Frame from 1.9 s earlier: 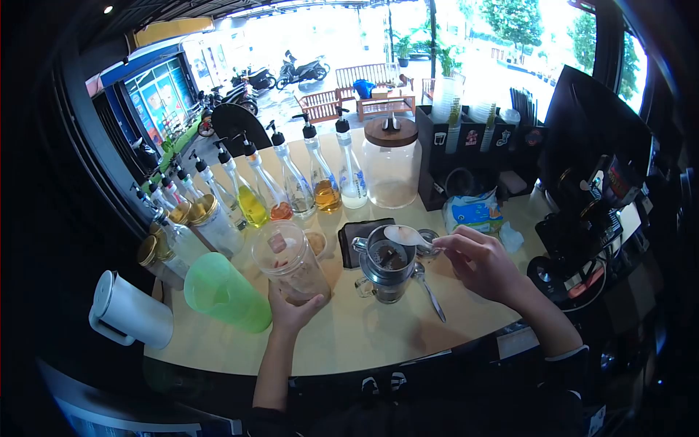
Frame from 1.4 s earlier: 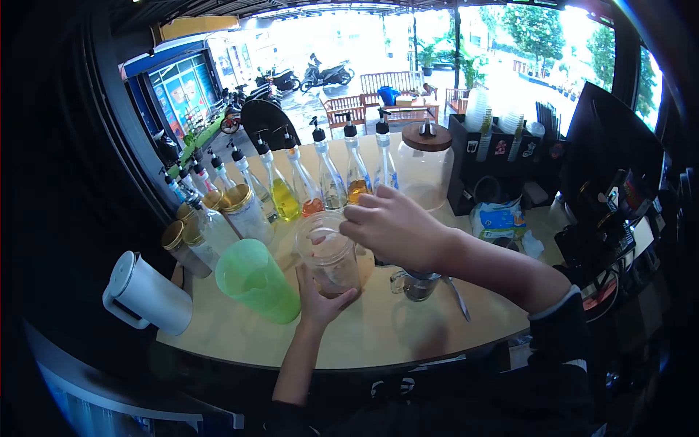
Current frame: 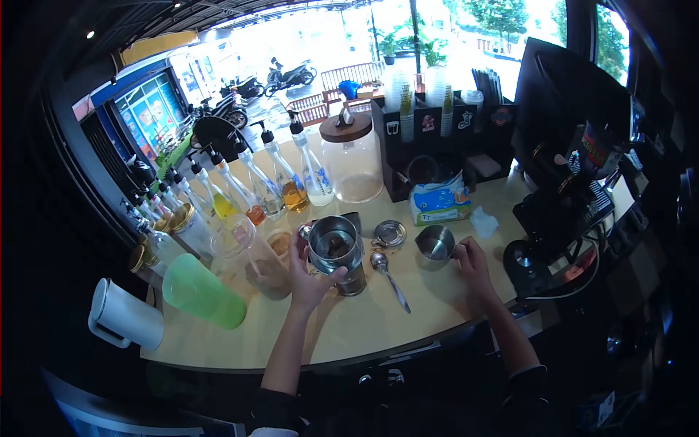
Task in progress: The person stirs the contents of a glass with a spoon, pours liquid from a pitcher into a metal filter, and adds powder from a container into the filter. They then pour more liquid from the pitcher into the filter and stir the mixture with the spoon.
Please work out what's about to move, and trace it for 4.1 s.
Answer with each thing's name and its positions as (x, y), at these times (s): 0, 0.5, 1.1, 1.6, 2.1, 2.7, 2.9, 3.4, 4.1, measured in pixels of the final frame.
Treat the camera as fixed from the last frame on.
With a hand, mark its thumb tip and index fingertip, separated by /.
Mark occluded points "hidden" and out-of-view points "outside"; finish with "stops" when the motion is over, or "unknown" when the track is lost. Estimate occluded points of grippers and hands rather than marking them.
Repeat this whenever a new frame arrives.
small steel pitcher: (435, 248) (435, 247) (444, 249) (363, 282) (265, 322) (253, 328) stops
left hand: (346, 267)/(301, 223) (343, 268)/(305, 234) (310, 280)/(276, 248) (226, 318)/(199, 304) (219, 300)/(176, 286) (205, 315)/(159, 294) (205, 319)/(158, 299) (211, 319)/(167, 299) (210, 316)/(169, 298)
right hand: (456, 243)/(455, 250) (455, 245)/(454, 251) (469, 239)/(465, 249) (399, 260)/(397, 272) (281, 306)/(285, 313) (270, 320)/(273, 326) (267, 324)/(268, 329) (264, 328)/(263, 330) (268, 323)/(274, 322)

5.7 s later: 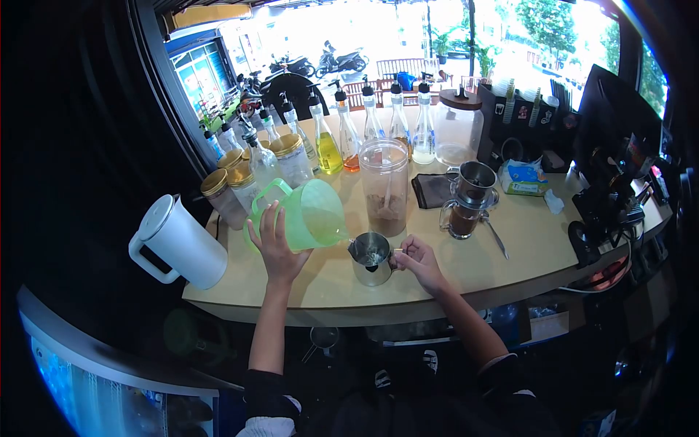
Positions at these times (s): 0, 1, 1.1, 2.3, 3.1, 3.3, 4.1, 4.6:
small steel pitcher: hidden (372, 259) (372, 259) (379, 262) (531, 192) (535, 172) (517, 153) (513, 150)
left hand: (316, 237)/(281, 206) (319, 237)/(281, 204) (322, 238)/(283, 202) (315, 245)/(262, 229) (474, 189)/(450, 152) (476, 191)/(450, 150) (478, 210)/(459, 179) (478, 210)/(460, 181)

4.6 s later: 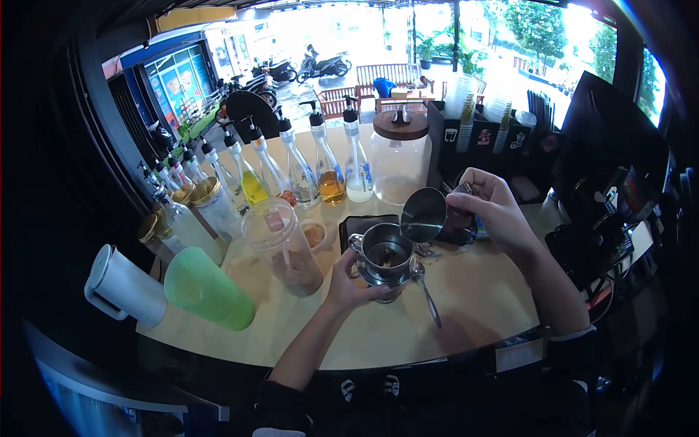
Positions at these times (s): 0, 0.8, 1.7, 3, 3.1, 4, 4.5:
small steel pitcher: (437, 217) (433, 218) (427, 217) (426, 209) (428, 208) stops
right hand: (449, 192)/(464, 196) (442, 195)/(460, 196) (434, 194)/(455, 193) (433, 184)/(446, 183) (434, 185)/(454, 184) stops

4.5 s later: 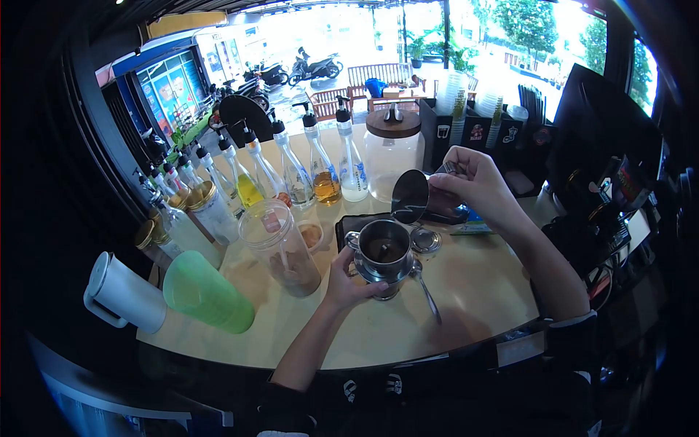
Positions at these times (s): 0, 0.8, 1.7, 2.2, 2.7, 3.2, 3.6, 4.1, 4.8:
small steel pitcher: (425, 199) (428, 211) (408, 198) (425, 200) (457, 228) (475, 256) (473, 255) (479, 249) (479, 249)
metal spoon: (427, 290) (427, 290) (427, 290) (427, 290) (427, 290) (427, 290) (427, 290) (427, 290) (459, 213)
right hand: (430, 175)/(449, 175) (438, 184)/(451, 184) (419, 175)/(440, 175) (435, 177)/(454, 177) (469, 203)/(481, 205) (491, 238)/(497, 243) (489, 243)/(492, 244) (435, 295)/(427, 293) (475, 209)/(457, 211)

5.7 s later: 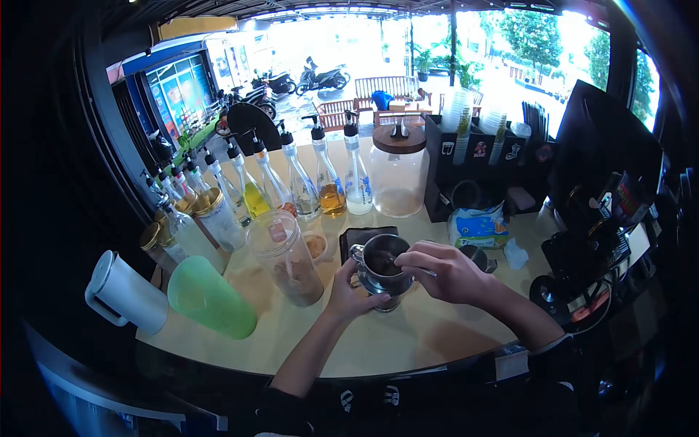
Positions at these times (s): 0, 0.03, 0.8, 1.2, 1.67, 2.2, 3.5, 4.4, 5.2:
metal spoon: (408, 268) (410, 268) (403, 269) (406, 274) (413, 275) (429, 271) (435, 257) (435, 248) (432, 233)
left hand: (390, 295)/(378, 252) (390, 295)/(378, 252) (403, 279)/(379, 229) (402, 278)/(382, 223) (397, 279)/(387, 221) (391, 280)/(379, 222) (389, 286)/(389, 228) (392, 288)/(393, 231) (396, 284)/(397, 229)
right hand: (411, 270)/(402, 259) (411, 272)/(403, 261) (418, 284)/(409, 268) (426, 297)/(413, 281) (428, 298)/(417, 279) (436, 278)/(427, 269) (444, 250)/(435, 258) (452, 234)/(437, 248) (436, 217)/(425, 236)

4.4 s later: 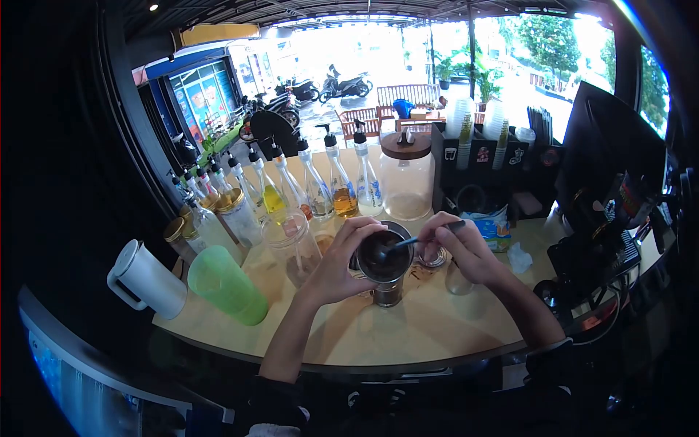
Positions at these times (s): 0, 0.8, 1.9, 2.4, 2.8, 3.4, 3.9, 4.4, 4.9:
metal spoon: (418, 239) (415, 226) (419, 231) (407, 248) (407, 251) (399, 256) (387, 251) (394, 249) (408, 250)
left hand: (384, 278)/(384, 225) (388, 274)/(389, 224) (391, 269)/(382, 217) (400, 266)/(381, 217) (400, 265)/(382, 219) (393, 268)/(378, 218) (382, 266)/(373, 210) (380, 269)/(376, 211) (378, 269)/(382, 213)
right hand: (434, 227)/(422, 240) (419, 212)/(411, 229) (430, 228)/(427, 226) (419, 278)/(413, 261) (415, 276)/(412, 263) (408, 283)/(403, 267) (401, 279)/(393, 258) (407, 270)/(404, 254) (416, 254)/(411, 250)

